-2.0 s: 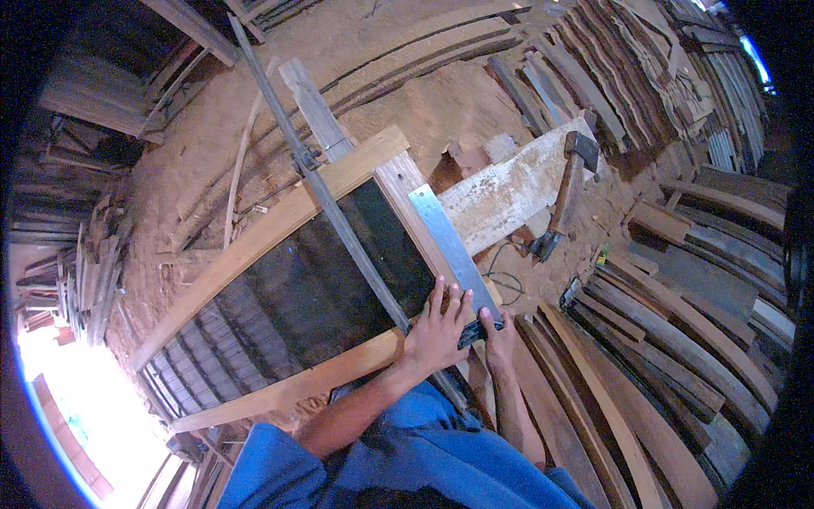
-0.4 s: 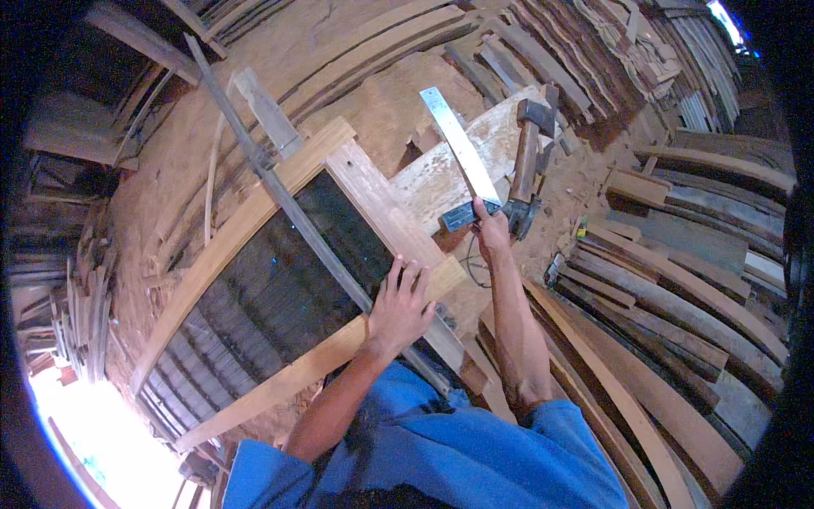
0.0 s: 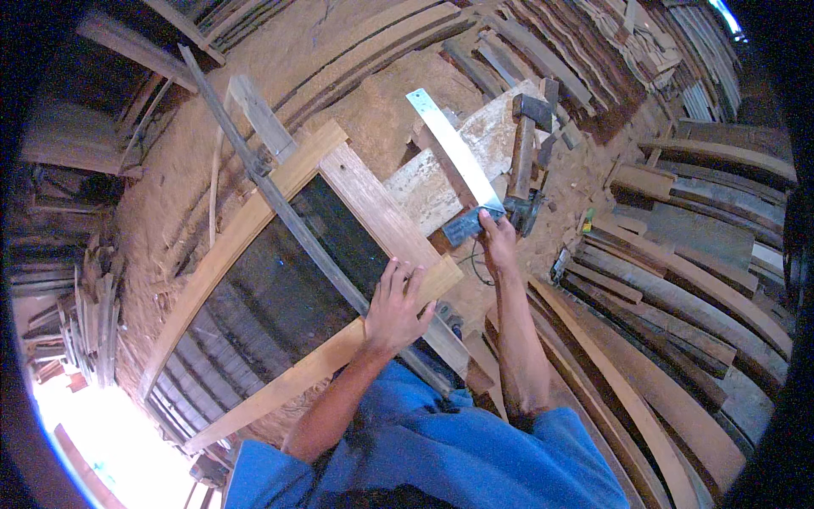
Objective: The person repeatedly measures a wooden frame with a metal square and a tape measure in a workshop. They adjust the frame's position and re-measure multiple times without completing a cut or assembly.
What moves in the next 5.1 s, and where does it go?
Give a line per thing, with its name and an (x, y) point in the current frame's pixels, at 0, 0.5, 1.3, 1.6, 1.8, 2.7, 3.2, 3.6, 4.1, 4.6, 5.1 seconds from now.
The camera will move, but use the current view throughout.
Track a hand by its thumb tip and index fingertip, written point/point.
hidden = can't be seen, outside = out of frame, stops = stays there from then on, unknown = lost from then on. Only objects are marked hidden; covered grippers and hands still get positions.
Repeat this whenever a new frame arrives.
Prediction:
metal try square with dark handle: (460, 163) (415, 246) (405, 248) (400, 246) (400, 246) (404, 247) (426, 253) (454, 153) (447, 152) stops
hatchet with wooden handle: (525, 144) (525, 144) (525, 144) (525, 144) (525, 144) (525, 144) (525, 144) (525, 144) (529, 147) (421, 252) (286, 378)
left hand: (430, 305)/(421, 266) (442, 332)/(435, 267) (398, 251)/(369, 203) (349, 132)/(315, 111) (350, 133)/(317, 117) (348, 137)/(318, 123) (338, 162)/(304, 133) (283, 345)/(263, 336) (289, 367)/(265, 358) (300, 357)/(277, 349) (279, 404)/(257, 387)
right hand: (482, 210)/(478, 212) (438, 307)/(437, 303) (444, 272)/(445, 269) (443, 271)/(443, 266) (443, 272)/(443, 268) (448, 271)/(446, 269) (470, 283)/(469, 290) (479, 191)/(479, 201) (512, 170)/(526, 172) (554, 229)/(551, 226) (308, 383)/(309, 364)

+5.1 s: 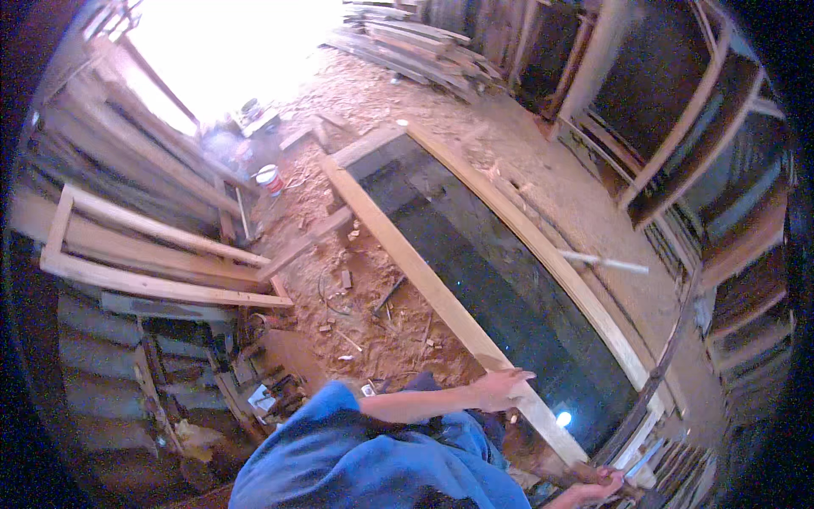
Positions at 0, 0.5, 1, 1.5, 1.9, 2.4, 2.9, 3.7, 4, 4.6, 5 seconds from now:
hatchet with wooden handle: (571, 422) (488, 320) (355, 228) (337, 221) (290, 201) (295, 164) (306, 130) (310, 139) (320, 151) (307, 143) (308, 131)
left hand: (517, 400)/(528, 375) (309, 343)/(301, 337) (213, 214)/(210, 205) (191, 135)/(189, 129) (211, 113)/(213, 110) (244, 82)/(246, 80) (327, 29)/(331, 29) (430, 147)/(433, 152) stops
right hand: (624, 460)/(627, 455) (490, 311)/(483, 303) (362, 224)/(365, 226) (347, 221)/(350, 220) (302, 207)/(297, 210) (307, 171)/(305, 175) (314, 147)/(313, 146) (311, 163)/(313, 157) (319, 173)/(322, 169) (302, 166)/(308, 165) (303, 156)/(311, 154)

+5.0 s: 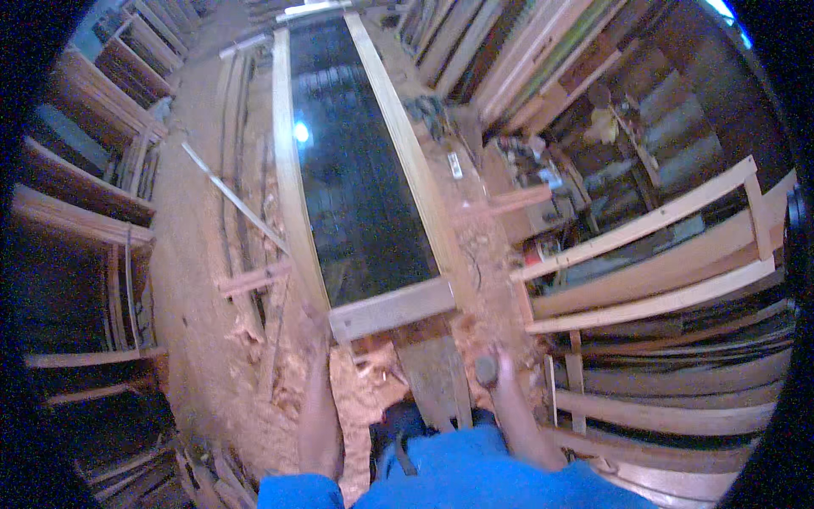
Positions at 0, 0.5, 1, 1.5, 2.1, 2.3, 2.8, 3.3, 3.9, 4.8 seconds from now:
hatchet with wooden handle: (487, 366) (486, 358) (499, 355) (550, 377) (598, 296) (612, 263) (581, 161) (507, 111) (459, 35) outside
left hand: (307, 301)/(312, 311) (308, 299)/(314, 309) (310, 299)/(314, 306) (305, 302)/(309, 312) (438, 276)/(403, 264) (429, 274)/(406, 259) (433, 283)/(410, 273) (435, 284)/(418, 280) (411, 243)/(393, 251) (271, 62)/(262, 72)
right hand: (496, 340)/(482, 345) (492, 332)/(480, 340) (503, 332)/(492, 339) (550, 364)/(542, 375) (586, 285)/(586, 289) (599, 253)/(601, 258) (569, 156)/(571, 161) (500, 110)/(499, 114) (447, 40)/(452, 41) outside

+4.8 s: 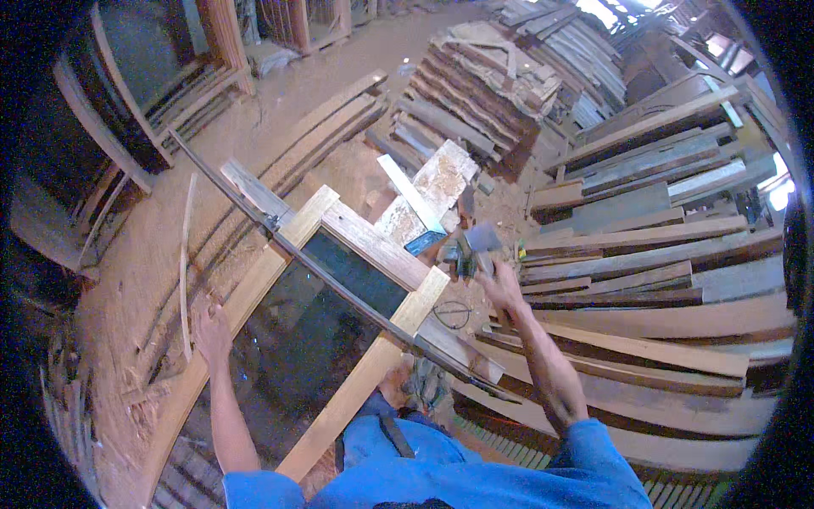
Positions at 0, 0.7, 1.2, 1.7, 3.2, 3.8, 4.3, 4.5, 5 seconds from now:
metal try square with dark handle: (413, 202) (413, 202) (418, 202) (413, 273) (404, 271) stops
hatchet with wooden handle: (486, 261) (453, 201) stops
left hand: (219, 309)/(207, 305) (220, 313)/(213, 322) (221, 315)/(211, 321) (409, 319)/(388, 286) (437, 335)/(411, 297) (437, 333)/(417, 286) stops
right hand: (478, 276)/(485, 266) (441, 224)/(454, 220) (443, 228)/(444, 231) (456, 301)/(456, 305) (442, 301)/(446, 306) stops

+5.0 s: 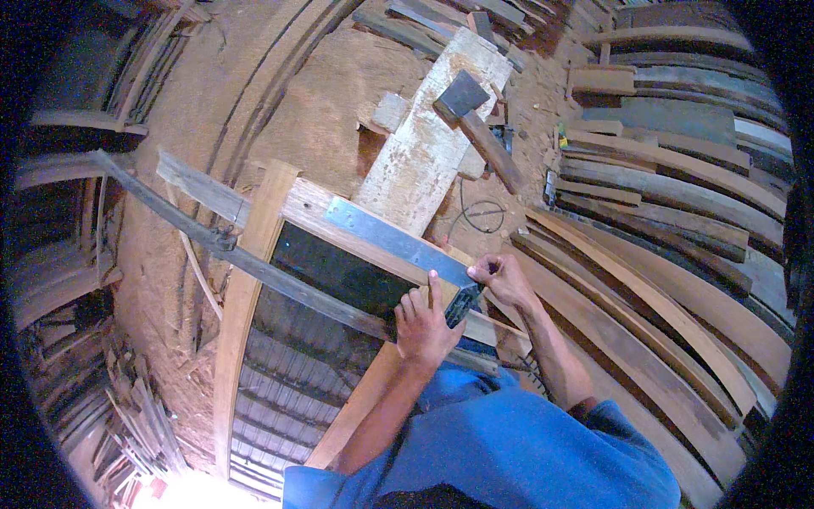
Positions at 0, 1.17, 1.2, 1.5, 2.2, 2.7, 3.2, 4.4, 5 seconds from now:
metal try square with dark handle: (410, 249) (412, 250) (412, 251) (413, 247) (407, 245) (423, 127) (413, 125) stops
hatchet with wooden handle: (476, 126) (476, 126) (476, 126) (476, 126) (476, 126) (476, 126) (476, 126) (348, 158) (345, 160)
left hand: (461, 320)/(431, 271) (463, 323)/(433, 275) (462, 323)/(432, 274) (461, 320)/(432, 269) (470, 316)/(431, 265) (457, 298)/(423, 266) (315, 234)/(270, 215) (323, 224)/(270, 189) (319, 225)/(270, 189)
right hand: (467, 272)/(473, 271) (428, 214)/(421, 197) (441, 206)/(436, 189) (505, 248)/(503, 244) (479, 267)/(480, 270) (469, 157)/(470, 164) (475, 174)/(485, 159) (344, 178)/(348, 172) (342, 178)/(344, 179)

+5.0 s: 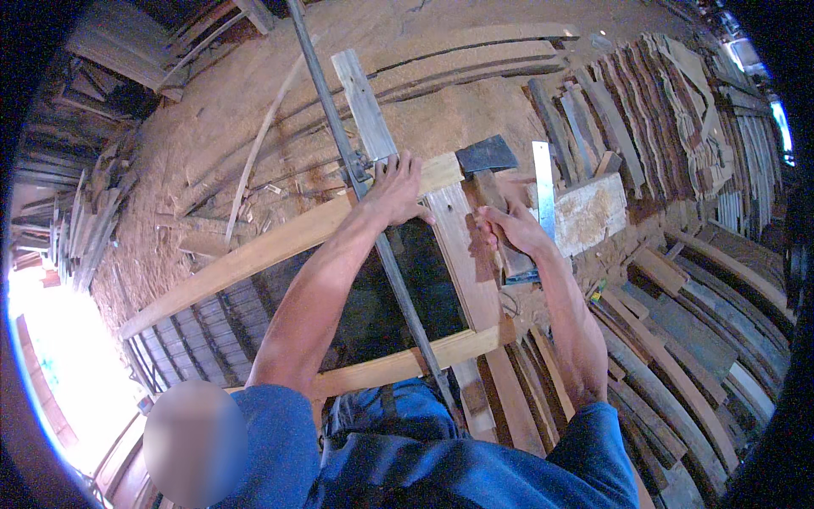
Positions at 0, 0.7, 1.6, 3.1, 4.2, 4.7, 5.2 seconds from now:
metal try square with dark handle: (544, 206) (544, 206) (544, 206) (544, 206) (574, 264) (480, 304) (481, 294)
hatchet with wooden handle: (493, 199) (503, 227) (533, 328) (593, 237) stops
left hand: (431, 224)/(414, 163) (430, 217)/(415, 155) (426, 214)/(411, 148) (427, 220)/(412, 152) (429, 164)/(417, 162) (478, 331)/(485, 286) (467, 374)/(484, 322)
right hand: (483, 210)/(480, 210) (493, 240)/(494, 243) (517, 340)/(521, 338) (581, 248)/(603, 246) (567, 312)/(562, 315) (495, 346)/(492, 347) (493, 341)/(492, 344)

